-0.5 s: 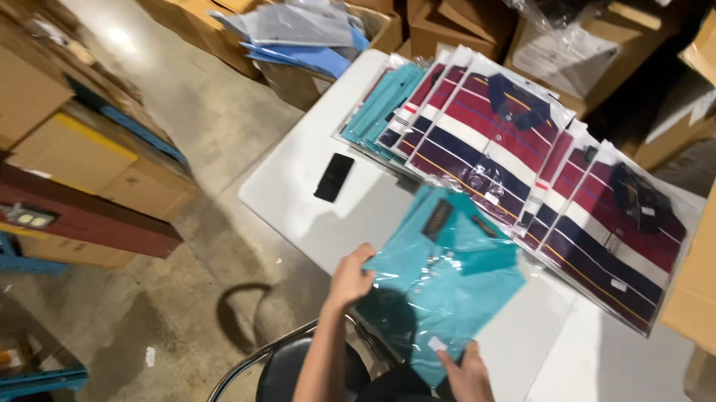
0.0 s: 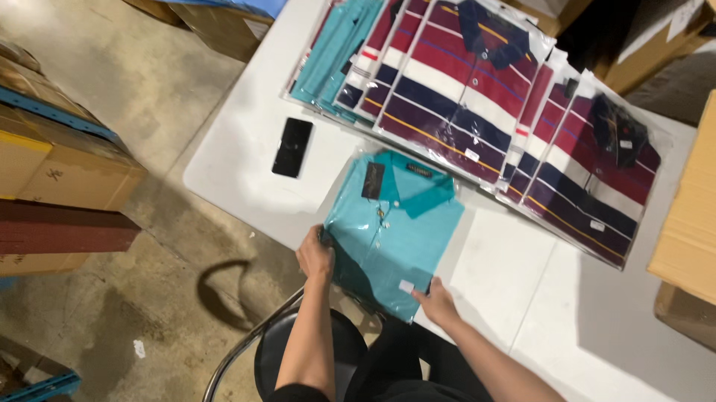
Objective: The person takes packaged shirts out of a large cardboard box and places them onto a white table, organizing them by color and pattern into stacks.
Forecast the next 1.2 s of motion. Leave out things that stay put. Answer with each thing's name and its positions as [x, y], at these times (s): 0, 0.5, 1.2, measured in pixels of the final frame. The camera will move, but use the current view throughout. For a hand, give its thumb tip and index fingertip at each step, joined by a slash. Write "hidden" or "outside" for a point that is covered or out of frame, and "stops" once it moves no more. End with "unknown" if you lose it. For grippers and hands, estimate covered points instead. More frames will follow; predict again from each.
left hand: [328, 247]/[326, 231] [389, 261]/[367, 236] [309, 183]/[296, 177]
right hand: [412, 292]/[434, 282] [423, 301]/[443, 285] [355, 283]/[358, 243]

